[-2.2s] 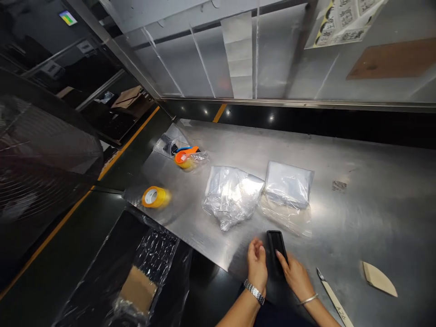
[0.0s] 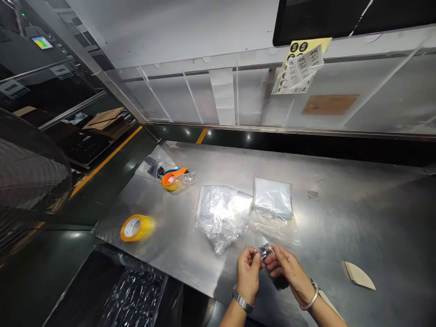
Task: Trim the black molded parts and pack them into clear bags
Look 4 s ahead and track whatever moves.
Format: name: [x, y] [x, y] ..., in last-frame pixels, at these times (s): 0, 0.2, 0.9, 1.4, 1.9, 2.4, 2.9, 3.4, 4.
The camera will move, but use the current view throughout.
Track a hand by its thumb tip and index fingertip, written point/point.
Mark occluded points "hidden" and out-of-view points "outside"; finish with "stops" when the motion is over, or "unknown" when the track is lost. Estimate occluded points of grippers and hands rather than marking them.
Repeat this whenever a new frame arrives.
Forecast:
black molded plastic shell: [275, 272] [275, 272] [275, 272] [275, 272] [275, 272] [275, 272] [275, 268] [284, 303] [267, 291]
small clear plastic bag: [265, 255] [272, 258] [284, 271] [263, 266] [275, 274] [259, 261] [249, 261] [261, 261] [257, 273]
left hand: [260, 252]/[261, 258] [268, 261]/[268, 266] [279, 280]/[268, 281] [263, 267]/[258, 270] [285, 287]/[279, 288] [258, 281]/[260, 269] [248, 273]/[251, 272] [258, 274]/[255, 267] [255, 279]/[257, 270]
right hand: [270, 245]/[265, 253] [277, 254]/[279, 264] [295, 257]/[286, 263] [281, 274]/[281, 281] [275, 272]/[276, 286] [260, 280]/[263, 281] [282, 275]/[285, 277] [290, 300]/[291, 308] [277, 287]/[267, 268]

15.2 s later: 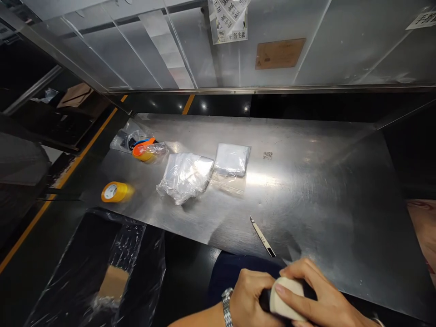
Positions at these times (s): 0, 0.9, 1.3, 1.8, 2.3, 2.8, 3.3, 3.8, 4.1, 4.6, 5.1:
black molded plastic shell: [269, 300] [257, 262] [251, 248] [253, 242] [256, 250] [259, 261] [264, 268] [266, 258] [266, 273] [267, 283] [260, 274]
beige fan-shaped scraper: hidden [275, 225] [282, 217] stops
left hand: [293, 324]/[279, 312] [273, 281]/[264, 260] [228, 217]/[254, 231] [235, 217]/[248, 210] [234, 217]/[261, 215] [239, 223]/[275, 248] [244, 231]/[280, 262] [257, 258]/[272, 255] [264, 280]/[266, 268] [273, 305]/[269, 278] [247, 247]/[265, 263]

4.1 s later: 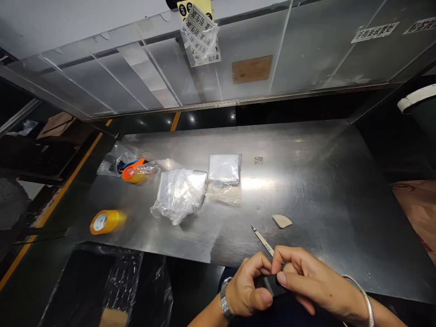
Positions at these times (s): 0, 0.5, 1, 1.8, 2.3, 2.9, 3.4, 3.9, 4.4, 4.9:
black molded plastic shell: [272, 286] [275, 298] [267, 288] [262, 274] [252, 258] [244, 252] [258, 267] [258, 275] [259, 267] [247, 255]
left hand: [271, 296]/[272, 280] [283, 323]/[276, 291] [250, 261]/[270, 275] [242, 232]/[280, 265] [231, 225]/[252, 225] [226, 219]/[245, 221] [247, 228]/[270, 225] [248, 228]/[276, 235] [243, 227]/[270, 239] [228, 221]/[247, 225]
right hand: [272, 274]/[276, 279] [280, 286]/[279, 287] [275, 254]/[271, 264] [278, 247]/[272, 246] [273, 259]/[266, 246] outside/[260, 308] [268, 291]/[241, 228] [266, 296]/[236, 233] [265, 238]/[255, 216] [269, 268]/[265, 263]

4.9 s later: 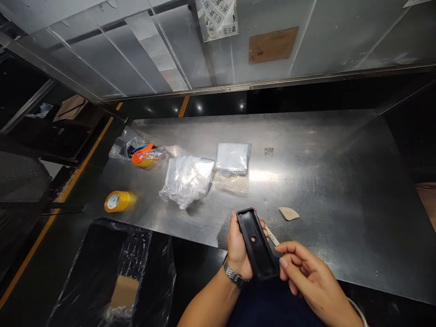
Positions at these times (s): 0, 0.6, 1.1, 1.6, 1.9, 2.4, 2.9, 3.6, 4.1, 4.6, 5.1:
black molded plastic shell: [255, 243] [260, 249] [261, 250] [260, 251] [254, 245] [245, 245] [247, 253] [250, 236] [252, 239] [253, 240] [267, 257]
left hand: [237, 209]/[256, 214] [245, 214]/[268, 224] [245, 216]/[270, 230] [242, 216]/[268, 227] [232, 212]/[256, 219] [214, 235]/[230, 217] [216, 256]/[227, 228] [230, 209]/[248, 213] [235, 209]/[253, 215] [234, 212]/[256, 222] [245, 216]/[274, 228]
right hand: [278, 257]/[272, 252] [271, 287]/[267, 290] [272, 292]/[274, 297] [277, 294]/[279, 298] [288, 256]/[287, 259] [268, 250]/[267, 244] [267, 249]/[267, 243] [278, 243]/[275, 246] [276, 252]/[271, 256] [268, 277]/[264, 273] [290, 256]/[281, 245]

